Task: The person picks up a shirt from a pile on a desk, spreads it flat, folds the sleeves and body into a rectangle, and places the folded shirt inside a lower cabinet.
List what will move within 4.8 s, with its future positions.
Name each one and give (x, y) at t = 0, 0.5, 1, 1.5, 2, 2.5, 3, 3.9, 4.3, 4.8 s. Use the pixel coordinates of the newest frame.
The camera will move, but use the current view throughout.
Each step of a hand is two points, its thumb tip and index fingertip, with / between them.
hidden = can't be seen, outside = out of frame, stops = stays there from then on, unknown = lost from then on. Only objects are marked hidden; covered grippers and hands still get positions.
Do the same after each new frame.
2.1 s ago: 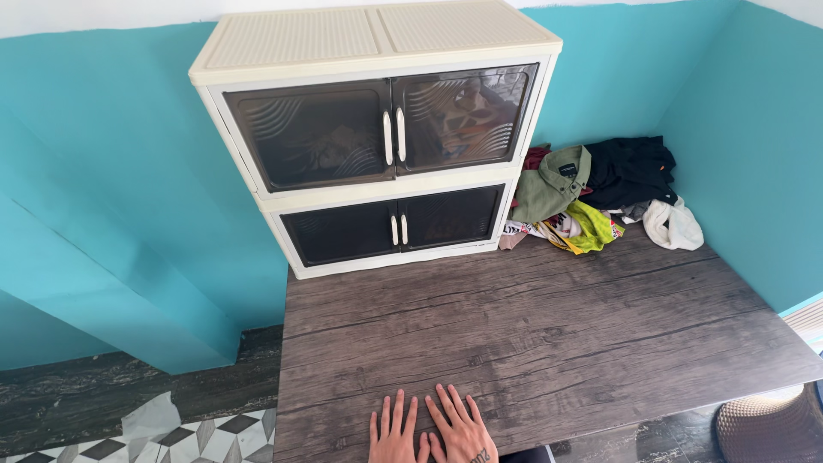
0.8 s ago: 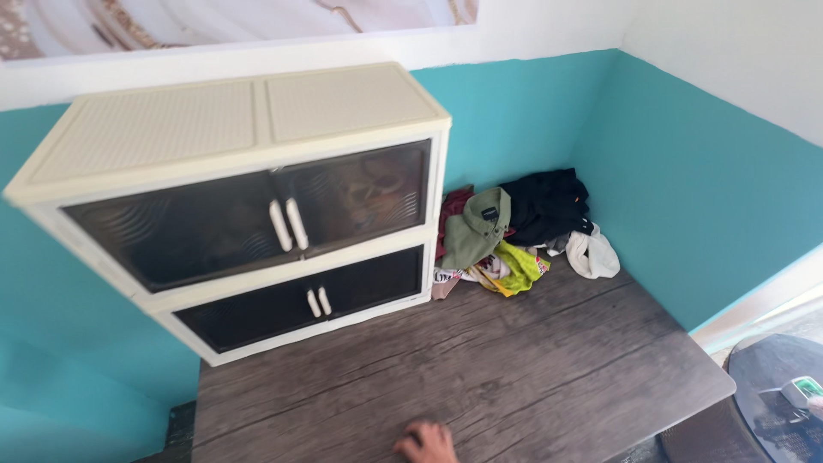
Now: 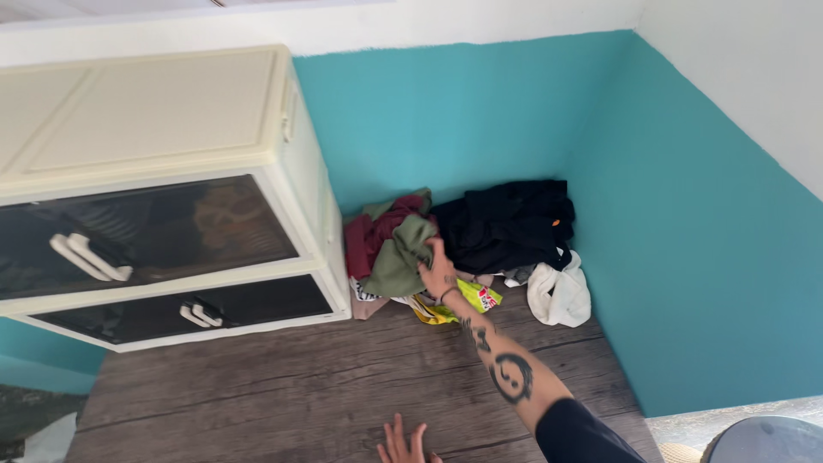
olive green polo shirt: (404, 252) (456, 389) (451, 390) (507, 454) (504, 438) (495, 406) (418, 402) (417, 424) (410, 428) outside
maroon garment: (372, 233) (432, 321) (465, 365) (410, 330) (380, 240) stops
left hand: (432, 430)/(420, 411) (431, 384)/(400, 364) (474, 417)/(464, 399) (381, 304)/(382, 299) (450, 331)/(443, 343) (469, 433)/(468, 421) (377, 456)/(344, 444) outside outside/(315, 460) outside
right hand: (421, 263)/(429, 243) (478, 411)/(469, 390) outside outside (540, 449)/(536, 429) (514, 334)/(496, 310) outside/(478, 418) (545, 379)/(562, 363) outside outside/(562, 461)

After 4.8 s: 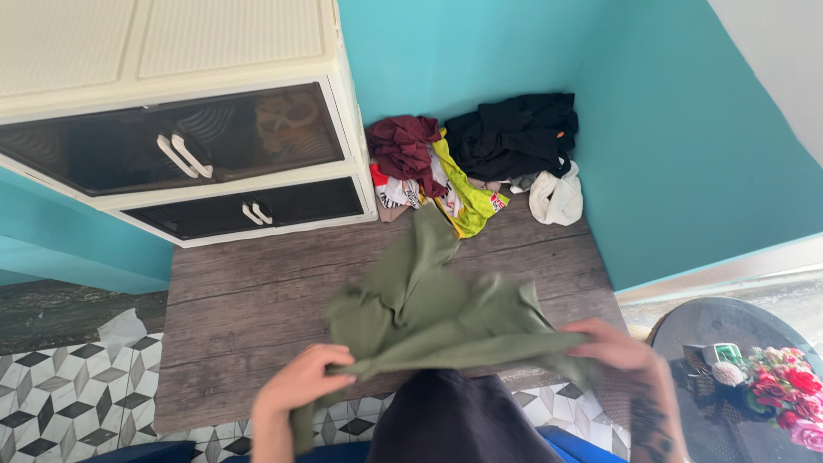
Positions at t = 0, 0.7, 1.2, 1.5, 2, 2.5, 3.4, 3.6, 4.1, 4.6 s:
olive green polo shirt: (437, 322) (460, 284) (458, 290) (460, 292) (451, 274) (459, 295) (461, 287) (458, 271) (492, 162) (482, 252)
left hand: (351, 380)/(347, 368) (387, 260)/(368, 241) (363, 361)/(344, 360) (368, 380)/(348, 382) (325, 320)/(327, 317) (365, 391)/(363, 385) (371, 350)/(370, 331) (361, 295)/(366, 285) (303, 200)/(313, 195) (396, 340)/(400, 333)
right hand: (574, 350)/(560, 332) (526, 283)/(544, 259) (539, 324)/(561, 323) (546, 336)/(569, 341) (566, 291)/(565, 283) (560, 340)/(562, 345) (539, 326)/(532, 290) (541, 293)/(545, 283) (719, 194)/(704, 169) (590, 319)/(583, 300)

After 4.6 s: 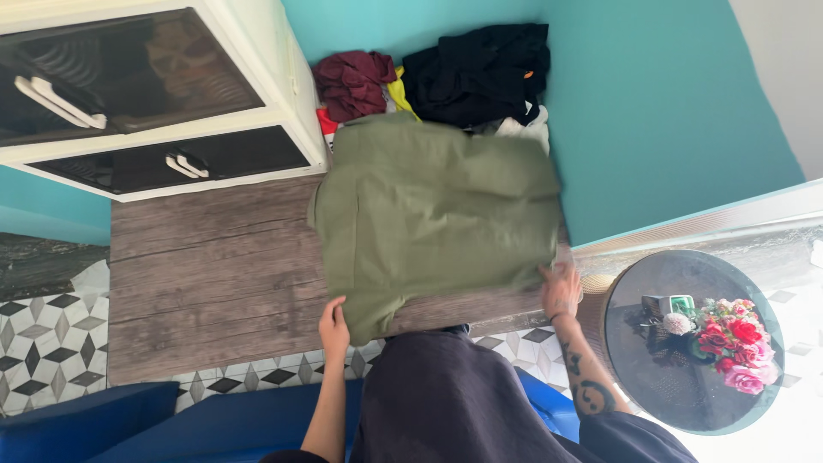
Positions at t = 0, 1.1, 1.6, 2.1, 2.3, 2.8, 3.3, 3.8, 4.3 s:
olive green polo shirt: (435, 212) (456, 215) (447, 218) (447, 218) (443, 218) (436, 233) (439, 232) stops
left hand: (338, 304)/(343, 297) (345, 254)/(340, 248) (358, 277)/(336, 269) (348, 264)/(337, 261) (348, 267)/(334, 263) (345, 305)/(328, 286) (375, 298)/(364, 274) (375, 305)/(366, 283) (358, 302)/(359, 284)
right hand: (545, 284)/(540, 264) (573, 244)/(577, 236) (549, 256)/(567, 241) (561, 240)/(571, 239) (556, 244)/(572, 238) (495, 266)/(520, 243) (394, 245)/(398, 241) (393, 237)/(404, 221) (416, 262)/(408, 261)

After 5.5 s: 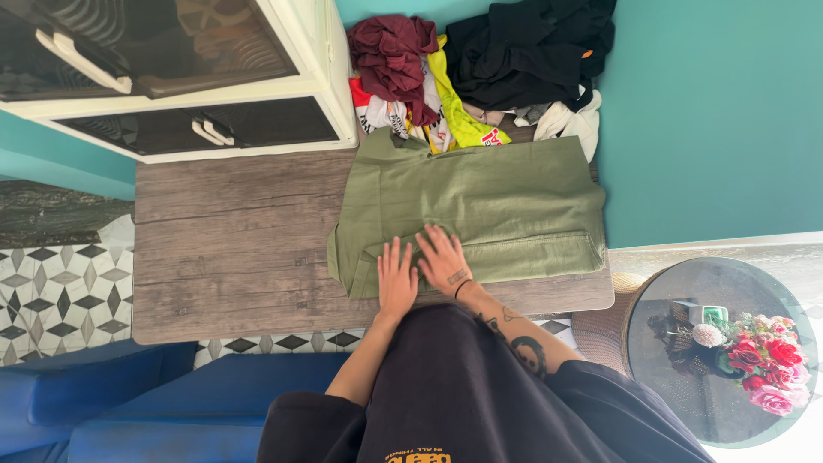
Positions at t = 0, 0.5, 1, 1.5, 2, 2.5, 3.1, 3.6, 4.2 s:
olive green polo shirt: (469, 216) (449, 230) (455, 236) (458, 239) (459, 232) (452, 254) (454, 259) stops
left hand: (412, 268)/(405, 244) (397, 289)/(393, 263) (391, 214)/(381, 190) (368, 160)/(360, 153) (361, 140)/(359, 134) (361, 252)/(360, 248) (369, 288)/(376, 282) (367, 286)/(374, 278) (374, 296)/(379, 291)
right hand: (422, 259)/(422, 235) (514, 249)/(536, 228) (530, 215)/(549, 187) (538, 185)/(533, 176) (554, 180)/(559, 174) (554, 238)/(554, 228) (571, 248)/(567, 233) (565, 237)/(564, 228) (542, 247)/(544, 225)

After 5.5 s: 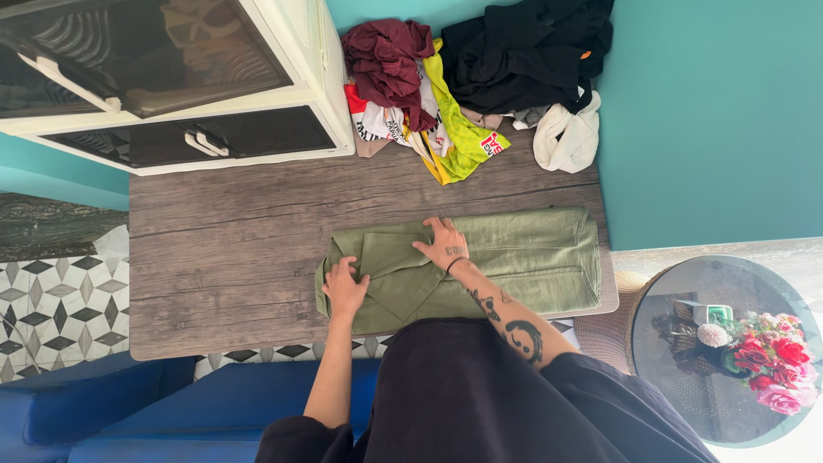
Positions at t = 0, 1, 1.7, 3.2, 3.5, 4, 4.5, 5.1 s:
olive green polo shirt: (459, 268) (452, 259) (457, 259) (440, 269) (451, 264) (462, 259) (432, 266) (420, 263)
left hand: (367, 281)/(354, 261) (402, 263)/(396, 237) (470, 262)/(450, 238) (551, 216)/(556, 207) (567, 204)/(568, 197) (572, 196)/(575, 191) (455, 211)/(465, 206) (439, 220)/(431, 211)
right hand: (419, 244)/(427, 224) (556, 248)/(573, 222) (497, 237)/(507, 207) (576, 307)/(580, 309) (590, 288)/(596, 288) (582, 290)/(583, 290) (484, 311)/(484, 287) (477, 303)/(475, 314)

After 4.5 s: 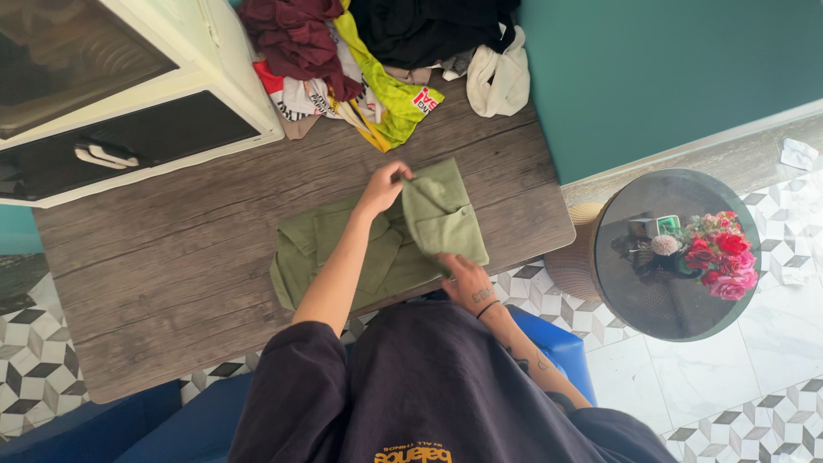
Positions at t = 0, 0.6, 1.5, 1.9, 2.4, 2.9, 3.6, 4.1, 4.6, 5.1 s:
olive green polo shirt: (383, 244) (375, 244) (375, 247) (372, 244) (373, 242) (373, 240) (365, 239) (372, 240) stops
left hand: (398, 184)/(408, 176) (387, 196)/(377, 188) (381, 189)/(378, 183) (400, 223)/(413, 201) (421, 239)/(418, 223) (413, 223)/(409, 217) (444, 267)/(431, 227) (449, 264)/(431, 226) (451, 268)/(434, 230) (437, 270)/(428, 241)
right hand: (442, 280)/(438, 255) (439, 272)/(440, 284) (425, 278)/(426, 286) (423, 279)/(427, 285) (424, 279)/(426, 285) (419, 282)/(416, 291) (439, 244)/(461, 213) (434, 214)/(452, 180) (423, 204)/(432, 168) (403, 213)/(403, 178)

